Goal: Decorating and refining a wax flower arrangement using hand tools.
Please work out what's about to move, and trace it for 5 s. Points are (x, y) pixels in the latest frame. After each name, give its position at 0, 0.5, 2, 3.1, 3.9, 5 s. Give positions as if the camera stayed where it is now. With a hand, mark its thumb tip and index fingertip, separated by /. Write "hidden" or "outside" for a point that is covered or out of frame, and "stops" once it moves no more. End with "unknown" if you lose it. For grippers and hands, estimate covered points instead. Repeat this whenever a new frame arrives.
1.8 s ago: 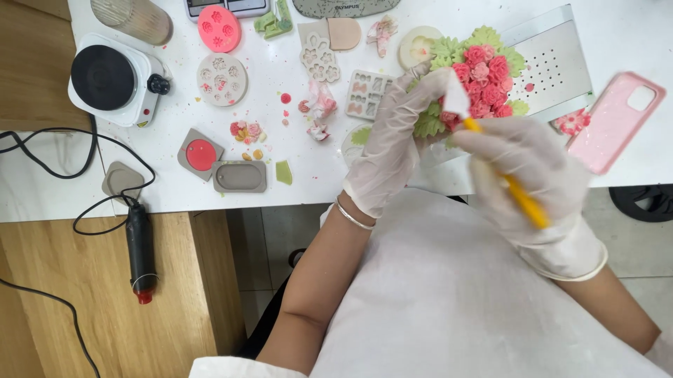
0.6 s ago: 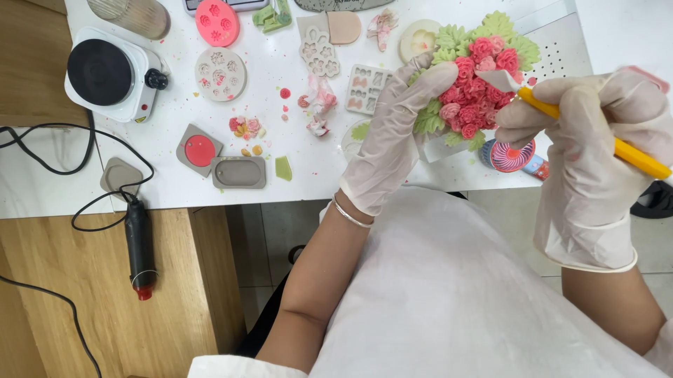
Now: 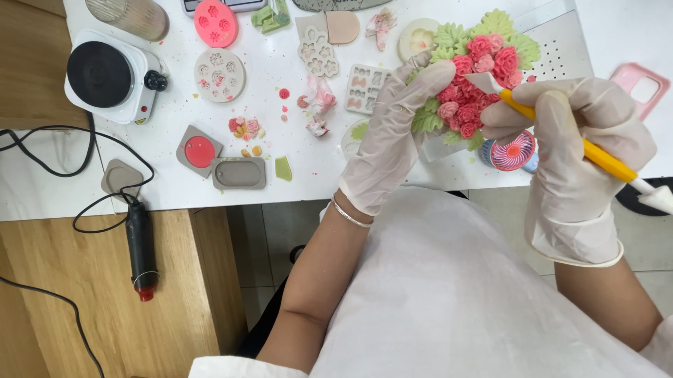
yellow sculpting tool with white tips: (568, 138) (575, 139) (553, 148) (570, 123) (589, 151) (579, 136)
right hand: (551, 95)/(529, 108) (561, 96)/(536, 110) (539, 104)/(521, 120) (551, 81)/(530, 107) (581, 116)/(536, 141) (589, 102)/(530, 127)

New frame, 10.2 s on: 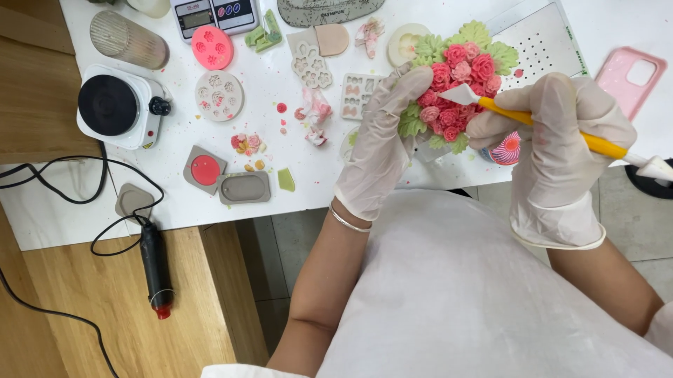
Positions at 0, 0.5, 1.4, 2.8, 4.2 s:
yellow sculpting tool with white tips: (552, 128) (554, 128) (554, 130) (571, 100) (523, 127)
left hand: (407, 90)/(417, 64) (407, 89)/(420, 71) (409, 87)/(420, 66) (419, 74)/(415, 52) (425, 73)/(418, 54)
right hand: (553, 89)/(506, 119) (556, 89)/(508, 119) (553, 89)/(508, 117) (528, 70)/(547, 82) (484, 97)/(498, 105)

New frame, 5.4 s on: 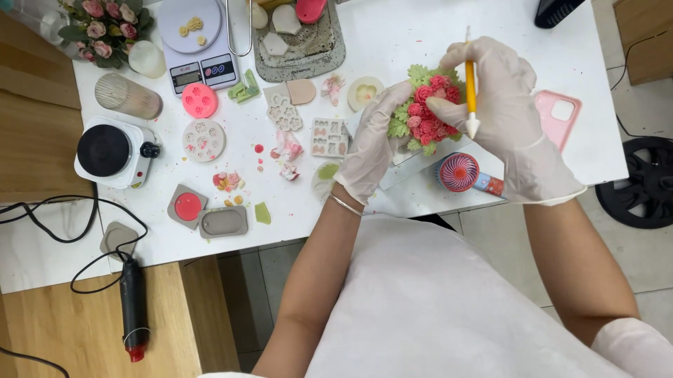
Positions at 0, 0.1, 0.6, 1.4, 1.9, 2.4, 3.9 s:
pink wax flower arrangement with green leaves: (431, 109) (430, 108) (430, 119) (424, 111) (415, 105) (410, 110) (408, 108)
yellow sculpting tool with white tips: (470, 84) (460, 82) (448, 76) (507, 42) (476, 152) (475, 66) (457, 79)
left hand: (400, 91)/(414, 82) (400, 92)/(414, 83) (395, 92)/(415, 83) (397, 106)/(409, 93) (386, 90)/(410, 81) (382, 95)/(406, 86) (375, 97)/(395, 86)
right hand: (431, 102)/(454, 64) (426, 107)/(442, 69) (423, 87)/(428, 70) (458, 56)/(462, 64) (450, 158)/(425, 141) (437, 81)/(445, 81) (423, 90)/(436, 85)

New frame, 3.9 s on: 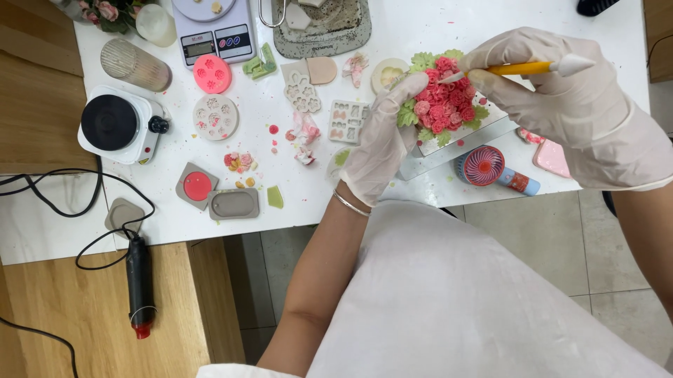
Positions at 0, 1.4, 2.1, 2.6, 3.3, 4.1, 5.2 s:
yellow sculpting tool with white tips: (513, 70) (514, 73) (513, 68) (556, 4) (628, 27) (555, 52) (529, 73)
left hand: (409, 83)/(430, 72) (412, 74)/(431, 65) (409, 75)/(428, 64) (404, 80)/(421, 66) (416, 101)/(425, 86) (445, 107)/(436, 90) (449, 102)/(455, 90)
right hand: (472, 80)/(488, 75) (470, 86)/(476, 83) (472, 82)/(476, 77) outside (588, 34)/(577, 40) (494, 76)/(490, 74) (504, 77)/(493, 76)

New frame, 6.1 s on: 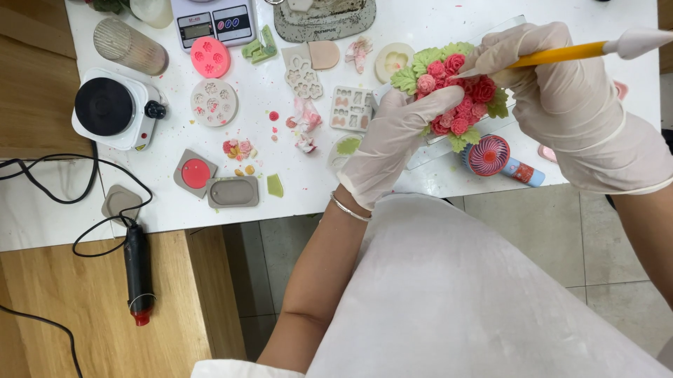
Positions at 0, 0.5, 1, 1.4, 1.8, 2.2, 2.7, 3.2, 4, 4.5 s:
pink wax flower arrangement with green leaves: (451, 94) (454, 88) (448, 87) (449, 90) (446, 87) (445, 86) (445, 86) (445, 86) (446, 76) (466, 8)
yellow sculpting tool with white tips: (549, 57) (620, 9) (600, 17) (538, 21) (535, 30) (532, 33) (537, 32) (536, 39) outside outside
left hand: (453, 92)/(455, 81) (439, 82)/(453, 70) (414, 65)/(439, 54) (400, 63)/(418, 48) (405, 61)/(437, 54) (411, 66)/(434, 64) (412, 65)/(435, 59) (411, 66)/(435, 59) (372, 54)/(426, 36) outside
right hand: (493, 63)/(488, 68) (561, 26)/(564, 24) (527, 41)/(535, 32) (482, 60)/(496, 44) (479, 57)/(502, 43) (478, 55)/(498, 37) (486, 53)/(504, 42) (479, 56)/(492, 41) outside (652, 114)/(661, 99)

